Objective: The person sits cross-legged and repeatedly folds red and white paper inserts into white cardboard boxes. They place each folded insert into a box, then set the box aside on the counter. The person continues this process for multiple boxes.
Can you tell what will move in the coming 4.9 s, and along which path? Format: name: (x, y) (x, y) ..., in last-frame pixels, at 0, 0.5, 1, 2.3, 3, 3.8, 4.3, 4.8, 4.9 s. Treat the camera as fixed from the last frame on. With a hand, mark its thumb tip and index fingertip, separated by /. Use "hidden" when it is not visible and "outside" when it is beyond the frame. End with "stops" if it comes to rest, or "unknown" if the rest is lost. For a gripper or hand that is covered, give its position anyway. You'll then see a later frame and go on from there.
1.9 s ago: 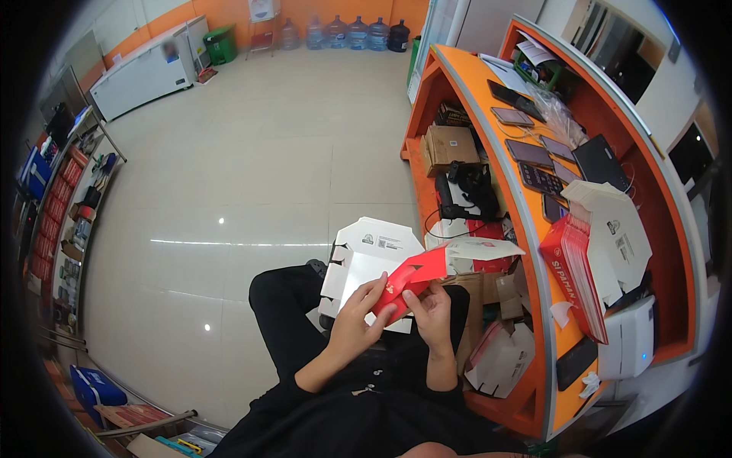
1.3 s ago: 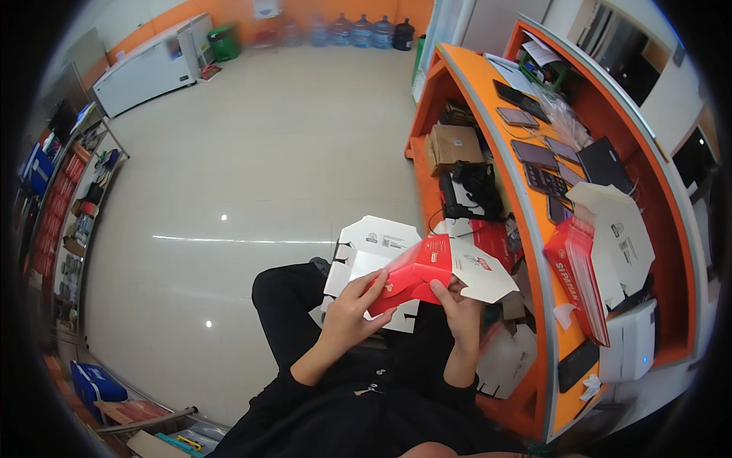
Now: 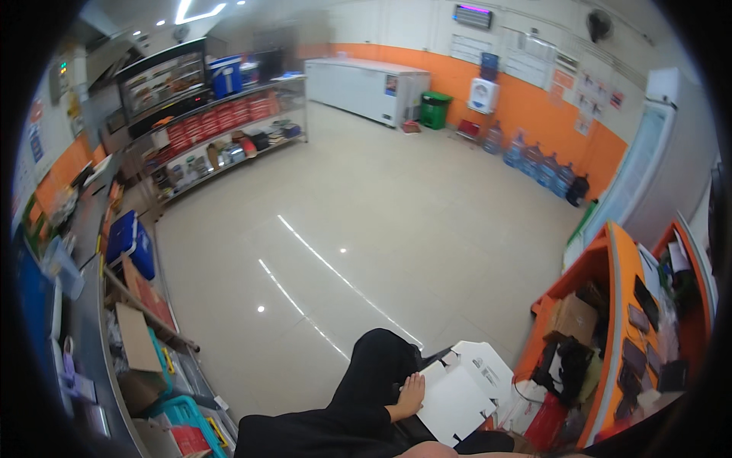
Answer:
red and white cardboard box: (460, 395) (460, 395) (460, 395) (467, 392) (465, 388) (516, 378) (519, 391) (529, 392) (544, 392)
left hand: (420, 404)/(422, 376) (417, 403)/(423, 377) (417, 394)/(427, 379) (421, 400)/(434, 391) (412, 402)/(431, 384) (459, 391)/(471, 373) (463, 403)/(481, 374) (480, 421)/(494, 377) (481, 431)/(494, 376)

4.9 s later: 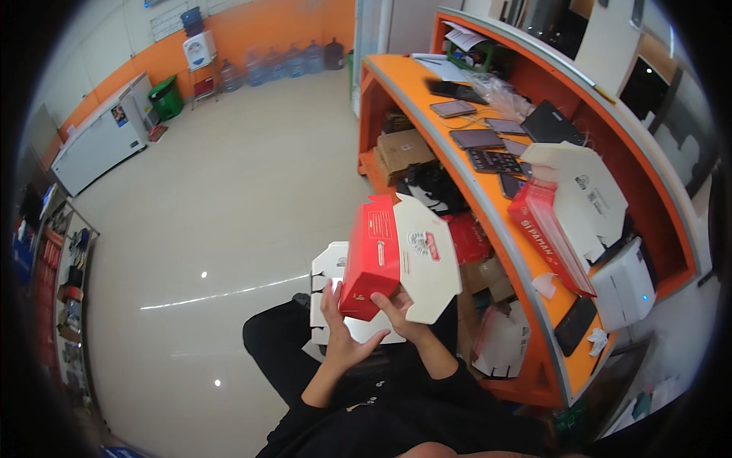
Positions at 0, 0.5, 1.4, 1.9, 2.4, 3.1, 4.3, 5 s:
red and white cardboard box: (397, 259) (614, 201) (565, 204) stops
red and white cardboard box: (329, 273) (329, 273) (348, 292) (345, 283) (351, 282) (366, 273) (366, 266) (474, 231)
left hand: (387, 330)/(336, 287) (337, 328)/(306, 313) (345, 339)/(343, 321) (329, 337)/(311, 320) (341, 311)/(338, 291) (353, 315)/(352, 296) (345, 310)/(319, 284) (369, 309)/(334, 281)
right hand: (376, 294)/(380, 274) (571, 183)/(584, 184) (335, 313)/(347, 307) (346, 298)/(347, 298) (345, 305)/(343, 296) (359, 293)/(354, 285) (370, 287)/(377, 273) (447, 275)/(459, 260)

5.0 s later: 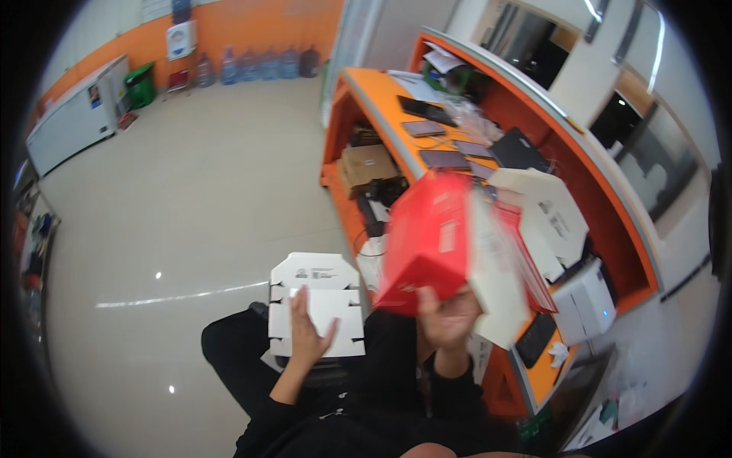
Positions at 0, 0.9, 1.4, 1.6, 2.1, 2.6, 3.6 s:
red and white cardboard box: (448, 252) (539, 233) stops
red and white cardboard box: (317, 307) (317, 307) (314, 301) (312, 301) (315, 299) (317, 300) (340, 270)
left hand: (335, 322)/(302, 291) (292, 337)/(280, 323) (302, 344)/(306, 327) (299, 344)/(301, 327) (301, 339)/(298, 327) (291, 333)/(283, 319) (311, 324)/(308, 303)
right hand: (421, 292)/(434, 279) (507, 213)/(521, 207) (303, 315)/(309, 314) (299, 315)/(297, 319) (302, 314)/(297, 319) (299, 326)/(299, 322) (316, 307)/(312, 301)

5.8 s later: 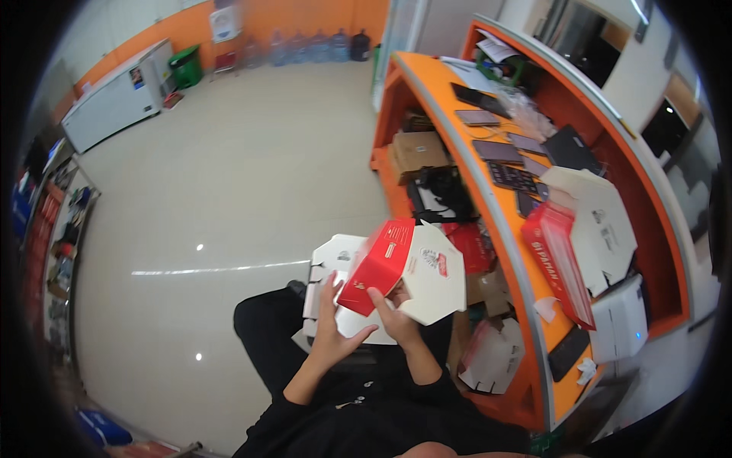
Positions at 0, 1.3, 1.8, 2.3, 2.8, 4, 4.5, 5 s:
red and white cardboard box: (400, 271) (607, 234) (607, 234) (607, 234) (607, 234) (607, 234) hidden hidden
red and white cardboard box: (332, 273) (361, 285) (363, 281) (408, 255) (420, 273) (651, 252) (592, 230) (597, 232)
red and white cardboard box: hidden hidden hidden (375, 317) (375, 317) (375, 317) (375, 317) (355, 288)
left hand: (372, 322)/(333, 274) (337, 322)/(341, 304) (321, 321)/(312, 302) (342, 289)/(340, 267) (358, 306)/(353, 269) (331, 318)/(300, 299) (324, 314)/(311, 299) (334, 316)/(331, 303)
right hand: (378, 289)/(385, 274) (346, 290)/(354, 286) (335, 280)/(333, 278) (350, 278)/(344, 285) (411, 259)/(390, 256) (605, 219)/(615, 216) (552, 208)/(575, 198) (339, 293)/(351, 294)

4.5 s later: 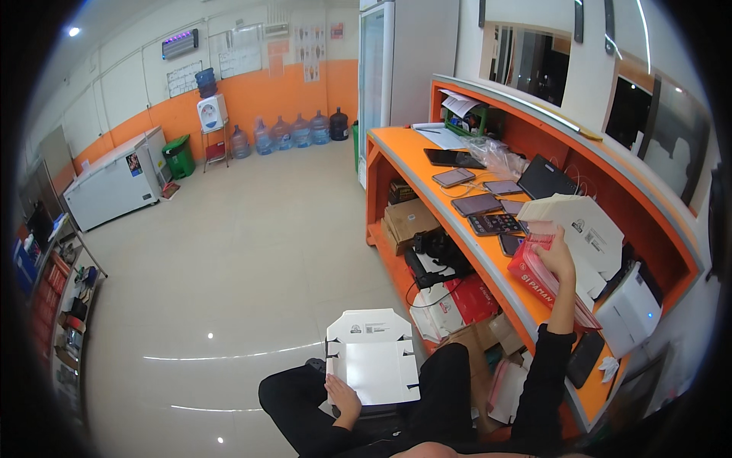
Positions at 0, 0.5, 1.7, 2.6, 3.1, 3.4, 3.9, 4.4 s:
red and white cardboard box: (373, 360) (372, 358) (401, 315) (396, 344) (414, 327) (408, 329) (408, 336) (630, 217)
left hand: (347, 387)/(332, 375) (357, 387)/(353, 376) (370, 368)/(372, 344) (378, 382)/(365, 349) (362, 371)/(352, 342) (355, 373)/(343, 342) (385, 372)/(356, 341) (359, 388)/(327, 365)
right hand: (537, 244)/(557, 226) (358, 366)/(370, 366) (381, 338)/(375, 338) (416, 336)/(384, 341) (411, 347)/(410, 335) (387, 355)/(394, 340) (382, 352)/(387, 338) (589, 228)/(593, 218)

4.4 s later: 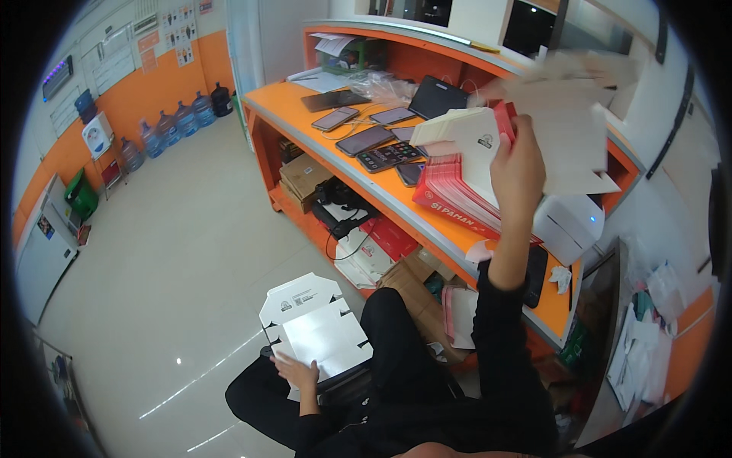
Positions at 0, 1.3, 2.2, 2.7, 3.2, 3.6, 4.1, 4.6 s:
red and white cardboard box: (555, 126) (485, 179) stops
left hand: (316, 362)/(276, 351) (306, 371)/(274, 362) (302, 371)/(273, 363) (304, 371)/(277, 363) (313, 387)/(290, 380) (323, 385)/(294, 379) (314, 378)/(307, 375) (316, 376)/(311, 376)
right hand: (504, 143)/(507, 131) (515, 281)/(558, 258) (539, 273)/(550, 259) (310, 360)/(307, 353) (285, 366)/(297, 351) (281, 366)/(298, 349) (284, 362)/(301, 351) (281, 353)/(303, 342)

